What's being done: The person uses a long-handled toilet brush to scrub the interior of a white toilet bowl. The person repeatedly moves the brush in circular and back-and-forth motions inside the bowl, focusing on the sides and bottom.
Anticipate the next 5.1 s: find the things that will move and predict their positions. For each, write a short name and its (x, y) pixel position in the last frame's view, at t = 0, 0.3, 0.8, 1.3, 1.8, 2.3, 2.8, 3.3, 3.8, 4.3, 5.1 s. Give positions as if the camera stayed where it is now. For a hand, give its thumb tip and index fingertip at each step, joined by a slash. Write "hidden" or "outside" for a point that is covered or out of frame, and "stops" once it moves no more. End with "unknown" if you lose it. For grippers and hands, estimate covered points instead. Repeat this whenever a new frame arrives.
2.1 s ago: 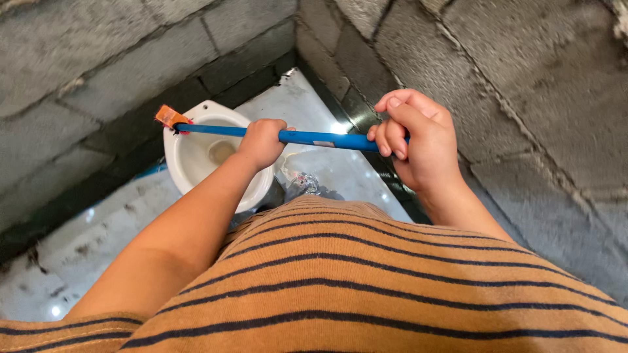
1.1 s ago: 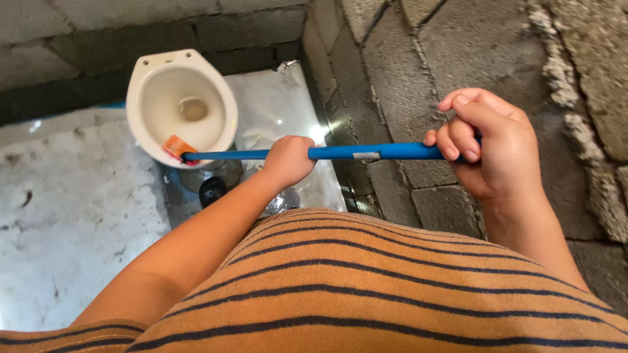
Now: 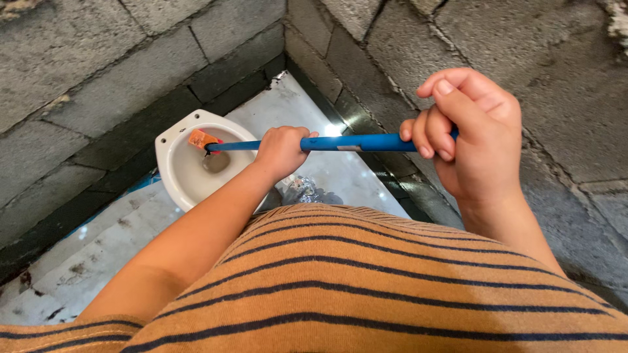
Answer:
long blue-handled toilet brush with orange head: (308, 144) (280, 153) (289, 169) (317, 155) (323, 157) (305, 155) (267, 151) (278, 164) (335, 162) (338, 176) (300, 183)
left hand: (316, 137)/(304, 149) (291, 145)/(284, 158) (293, 171)/(294, 173) (323, 147)/(315, 163) (329, 147)/(319, 160) (313, 143)/(303, 157) (277, 142)/(272, 156) (287, 159)/(282, 171) (336, 153)/(330, 166) (338, 163)/(329, 180) (299, 178)/(296, 185)
right hand: (442, 83)/(427, 94) (370, 85)/(358, 96) (351, 100)/(345, 114) (393, 88)/(384, 104) (402, 120)/(390, 133) (387, 127)/(374, 138) (313, 113)/(306, 126) (319, 109)/(314, 121) (409, 99)/(403, 116) (409, 136)/(401, 148) (358, 137)/(353, 151)

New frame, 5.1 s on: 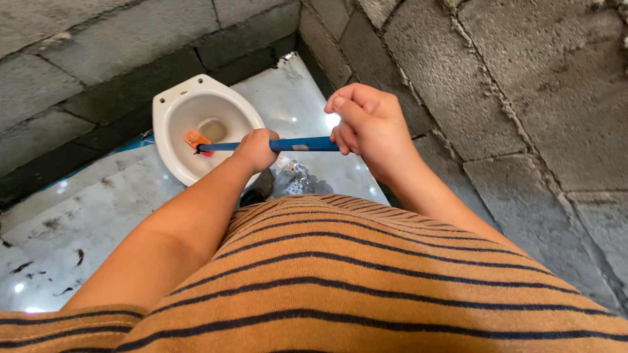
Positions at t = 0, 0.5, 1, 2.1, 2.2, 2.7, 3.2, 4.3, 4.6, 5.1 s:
long blue-handled toilet brush with orange head: (277, 145) (317, 144) (323, 134) (284, 145) (283, 147) (285, 146) (298, 136) (261, 137) (261, 140) (288, 141)
left hand: (280, 145)/(276, 152) (312, 149)/(313, 152) (324, 133)/(318, 144) (285, 149)/(283, 152) (284, 151)/(282, 154) (281, 151)/(282, 152) (294, 142)/(296, 144) (272, 145)/(266, 149) (272, 146)/(267, 149) (287, 147)/(287, 149)
right hand: (336, 98)/(330, 112) (415, 86)/(405, 98) (418, 58)/(409, 71) (358, 91)/(348, 103) (357, 98)/(348, 109) (358, 95)/(348, 109) (382, 60)/(373, 75) (339, 65)/(329, 77) (341, 77)/(330, 88) (370, 77)/(360, 89)

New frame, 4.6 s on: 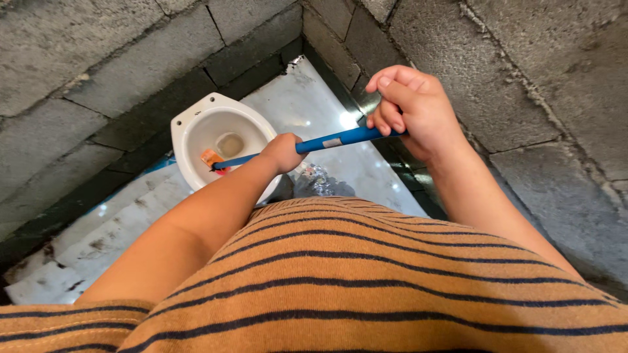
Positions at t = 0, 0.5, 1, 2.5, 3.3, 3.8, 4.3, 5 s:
long blue-handled toilet brush with orange head: (302, 147) (328, 145) (351, 139) (320, 152) (358, 154) (332, 148) (325, 150) (353, 147)
left hand: (307, 153)/(302, 155) (321, 151)/(321, 153) (338, 146)/(338, 149) (312, 155)/(312, 158) (348, 151)/(345, 160) (321, 154)/(323, 155) (319, 153)/(318, 155) (336, 152)/(338, 149)
right hand: (383, 78)/(374, 90) (409, 75)/(401, 86) (449, 55)/(442, 70) (395, 99)/(387, 112) (461, 75)/(453, 89) (426, 72)/(418, 85) (409, 80)/(400, 93) (456, 69)/(446, 82)

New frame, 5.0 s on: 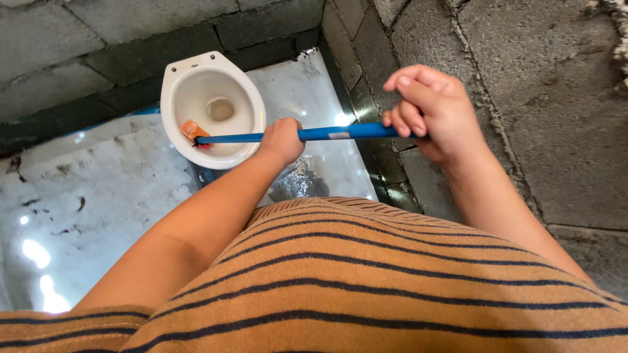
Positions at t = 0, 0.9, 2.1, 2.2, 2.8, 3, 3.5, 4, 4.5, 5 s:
long blue-handled toilet brush with orange head: (305, 134) (263, 138) (317, 126) (314, 132) (254, 154) (260, 154) (263, 150) (259, 159) (266, 161) (260, 156)
left hand: (298, 137)/(301, 134) (261, 143)/(261, 143) (322, 119)/(313, 129) (319, 125)/(311, 134) (266, 143)/(263, 151) (270, 145)/(266, 153) (266, 149)/(268, 150) (261, 156)/(263, 157) (274, 154)/(271, 157) (274, 145)/(268, 157)
right hand: (403, 78)/(391, 89) (353, 86)/(345, 94) (455, 104)/(438, 112) (440, 100)/(425, 109) (314, 101)/(306, 116) (328, 101)/(318, 114) (337, 121)/(325, 127) (320, 150)/(309, 156) (330, 136)/(322, 145) (322, 116)/(315, 129)

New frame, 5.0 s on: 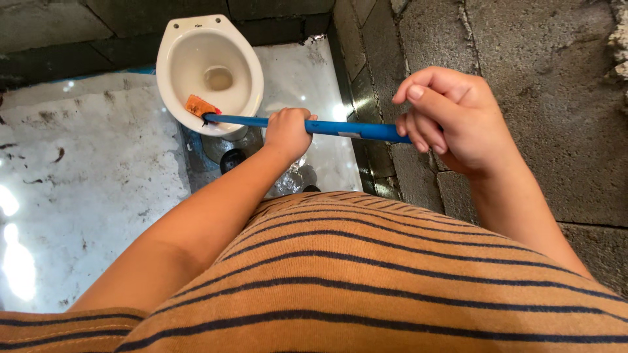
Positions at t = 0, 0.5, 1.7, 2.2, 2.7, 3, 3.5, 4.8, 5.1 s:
long blue-handled toilet brush with orange head: (311, 126) (295, 113) (310, 131) (322, 125) (316, 95) (290, 93) (272, 92) (304, 62) (266, 59)
left hand: (315, 118)/(306, 130) (299, 111)/(295, 118) (309, 124)/(303, 129) (326, 117)/(312, 130) (328, 89)/(310, 101) (309, 88)/(290, 100) (294, 94)/(281, 106) (302, 57)/(292, 83) (275, 54)/(267, 76)
right hand: (414, 87)/(401, 101) (383, 69)/(371, 81) (414, 94)/(401, 107) (425, 75)/(410, 93) (386, 58)/(374, 74) (349, 57)/(338, 74) (322, 27)/(313, 47) outside outside/(297, 12)

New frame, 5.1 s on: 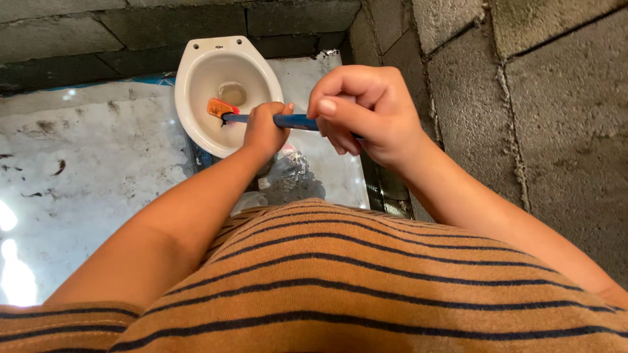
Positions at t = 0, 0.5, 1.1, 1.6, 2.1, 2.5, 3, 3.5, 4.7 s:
long blue-handled toilet brush with orange head: (286, 121) (263, 112) (293, 137) (314, 134) (310, 125) (310, 120) (315, 149) (339, 169) (315, 138)
left hand: (293, 104)/(283, 122) (278, 106)/(267, 119) (290, 134)/(292, 136) (310, 133)/(308, 136) (308, 128)/(306, 130) (306, 126)/(305, 127) (312, 146)/(308, 149) (329, 163)/(327, 166) (309, 136)/(307, 140)
right hand: (328, 101)/(319, 112) (288, 69)/(286, 87) (366, 101)/(348, 126) (416, 87)/(395, 111) (414, 79)/(394, 97) (409, 85)/(391, 100) (404, 135)/(392, 149) (474, 155)/(454, 173) (411, 122)/(397, 131)

